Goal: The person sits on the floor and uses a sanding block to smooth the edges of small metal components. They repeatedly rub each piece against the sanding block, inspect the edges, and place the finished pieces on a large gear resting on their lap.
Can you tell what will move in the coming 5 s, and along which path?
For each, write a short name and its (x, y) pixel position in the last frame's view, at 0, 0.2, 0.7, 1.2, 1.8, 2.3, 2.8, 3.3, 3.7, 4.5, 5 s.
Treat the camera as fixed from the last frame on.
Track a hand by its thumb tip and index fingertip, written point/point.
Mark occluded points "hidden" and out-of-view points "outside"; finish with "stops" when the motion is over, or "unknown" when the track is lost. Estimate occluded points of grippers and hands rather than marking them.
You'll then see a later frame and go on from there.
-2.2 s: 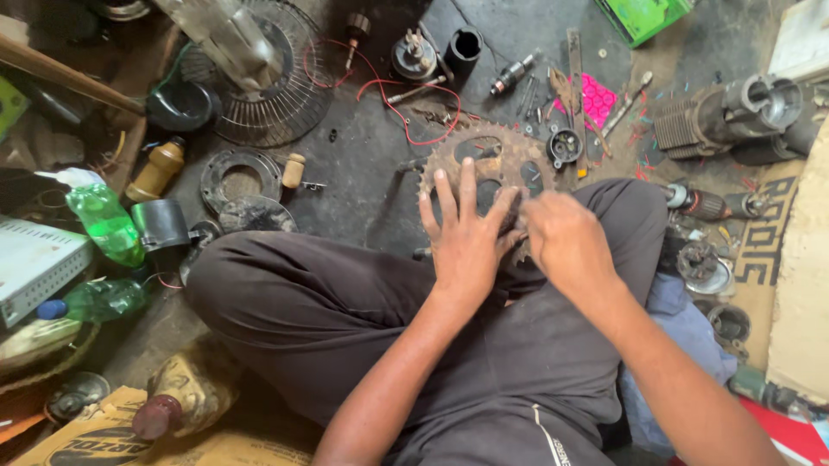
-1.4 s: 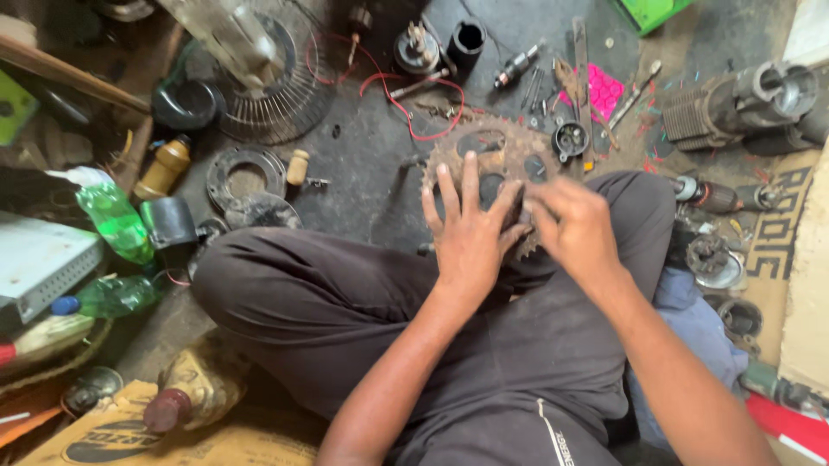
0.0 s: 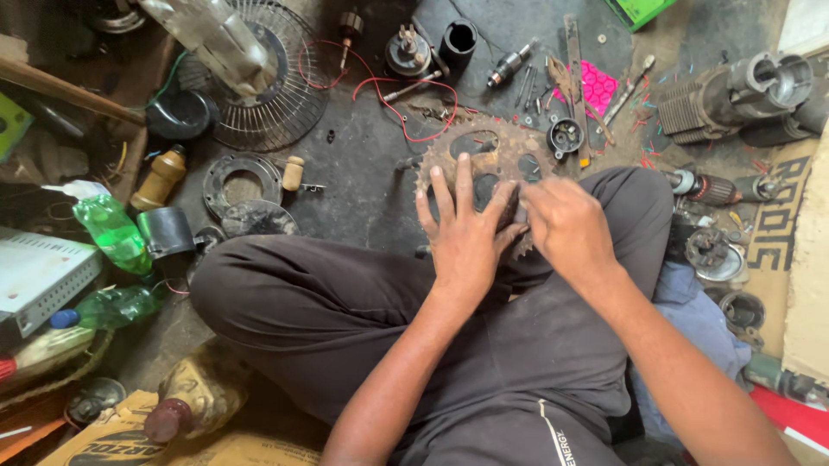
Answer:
small metal component: hidden hidden hidden hidden hidden hidden hidden (627, 231) (590, 221) hidden hidden
right hand: (531, 208)/(526, 194) (530, 213)/(524, 197) (530, 208)/(529, 198) (532, 208)/(528, 197) (530, 213)/(526, 205) (527, 206)/(527, 195) (527, 214)/(526, 202) (645, 229)/(632, 227) (586, 221)/(588, 212) (527, 207)/(528, 196) (527, 212)/(525, 199)

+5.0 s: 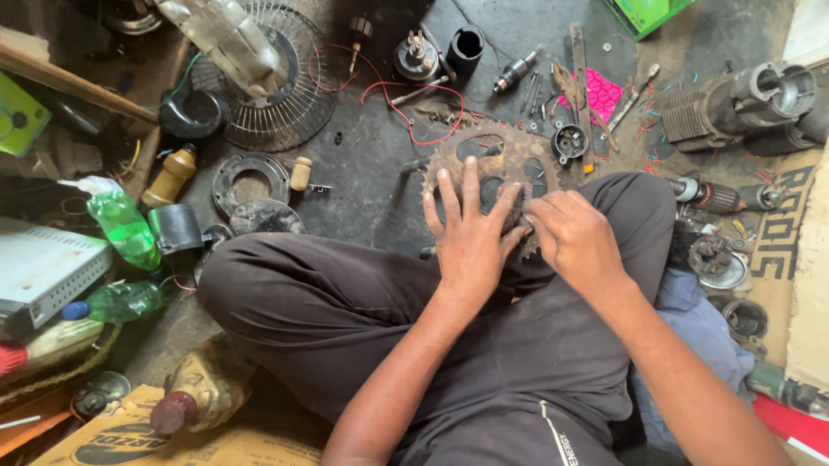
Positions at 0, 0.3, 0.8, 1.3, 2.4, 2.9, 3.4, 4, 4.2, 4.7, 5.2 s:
reddish-brown sanding block: (518, 206) (517, 206) (517, 207) (518, 207) (516, 207) (515, 207) (517, 206) (516, 207) (518, 203) (514, 203) (368, 107)
small metal component: hidden hidden hidden hidden hidden hidden hidden hidden (548, 197) (614, 226) (613, 218)
left hand: (523, 229)/(514, 184) (522, 229)/(515, 185) (522, 229)/(513, 186) (521, 229)/(515, 185) (521, 231)/(514, 184) (521, 229)/(514, 182) (522, 230)/(515, 183) (523, 227)/(515, 182) (524, 229)/(514, 182) (508, 207)/(491, 205) (361, 114)/(319, 97)
right hand: (532, 215)/(530, 202) (532, 216)/(531, 202) (536, 213)/(530, 196) (535, 219)/(529, 202) (533, 220)/(527, 205) (534, 219)/(525, 196) (534, 214)/(530, 203) (535, 211)/(530, 199) (556, 203)/(555, 194) (626, 210)/(613, 208) (619, 213)/(615, 219)

